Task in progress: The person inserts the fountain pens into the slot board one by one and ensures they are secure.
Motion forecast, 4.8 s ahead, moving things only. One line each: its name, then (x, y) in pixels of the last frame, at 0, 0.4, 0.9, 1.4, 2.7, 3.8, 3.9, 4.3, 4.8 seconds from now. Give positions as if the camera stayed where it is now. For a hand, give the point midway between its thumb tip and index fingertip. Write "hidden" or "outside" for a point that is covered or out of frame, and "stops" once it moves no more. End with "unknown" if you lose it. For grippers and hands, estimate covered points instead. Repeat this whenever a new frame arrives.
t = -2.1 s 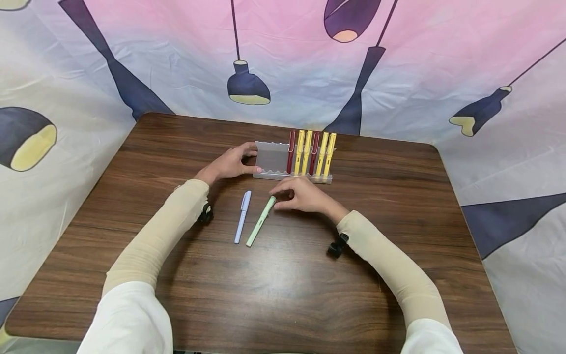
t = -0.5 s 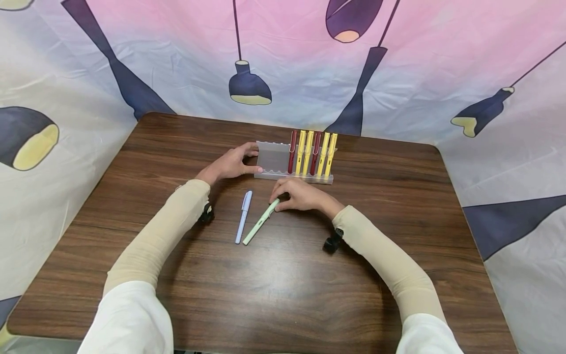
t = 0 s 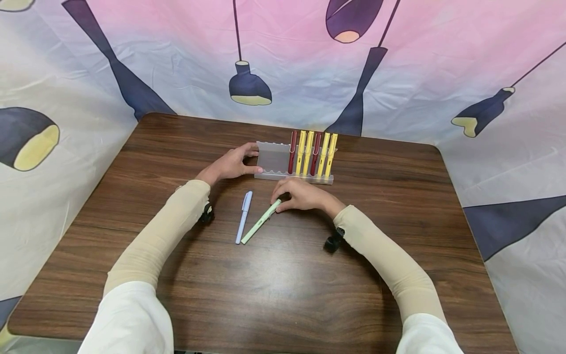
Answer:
light green fountain pen: (261, 222) (263, 221) (268, 214) (269, 203) (281, 158) (287, 148) (287, 147) (287, 150) (286, 153)
right hand: (266, 210) (267, 208) (272, 199) (273, 186) (282, 142) (283, 128) (283, 128) (282, 133) (279, 136)

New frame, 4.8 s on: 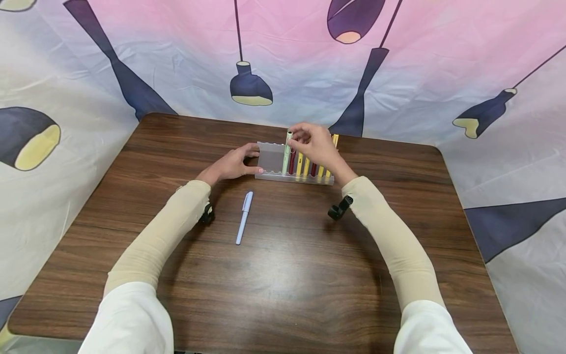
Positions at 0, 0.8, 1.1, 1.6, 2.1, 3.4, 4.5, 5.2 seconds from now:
right hand: (280, 136) (278, 136) (278, 135) (278, 134) (279, 133) (262, 164) (242, 194) (239, 193)

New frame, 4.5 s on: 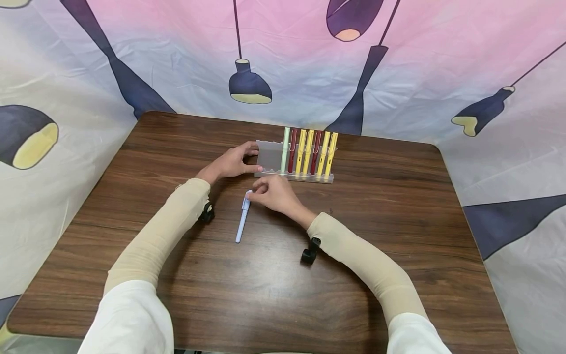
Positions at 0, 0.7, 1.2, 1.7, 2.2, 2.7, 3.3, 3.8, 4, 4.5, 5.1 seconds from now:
light blue fountain pen: (243, 216) (243, 216) (244, 217) (245, 216) (250, 217) (259, 215) (264, 210) (259, 203) (259, 195) (268, 178) (278, 153)
right hand: (241, 192) (238, 192) (236, 195) (237, 196) (236, 197) (238, 198) (241, 191) (244, 180) (248, 175) (261, 161) (273, 136)

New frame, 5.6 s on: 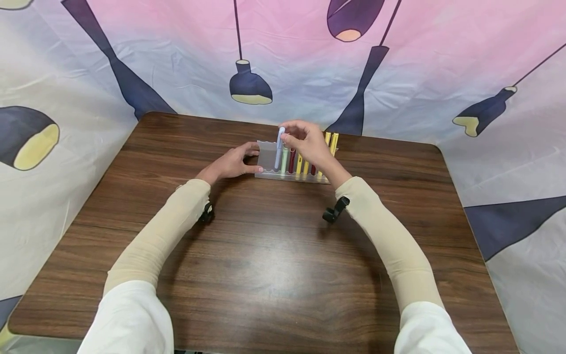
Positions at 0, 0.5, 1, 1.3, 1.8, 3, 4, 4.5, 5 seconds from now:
right hand: (272, 130) (271, 135) (269, 138) (269, 138) (269, 136) (271, 134) (270, 133) (281, 131) (316, 135)

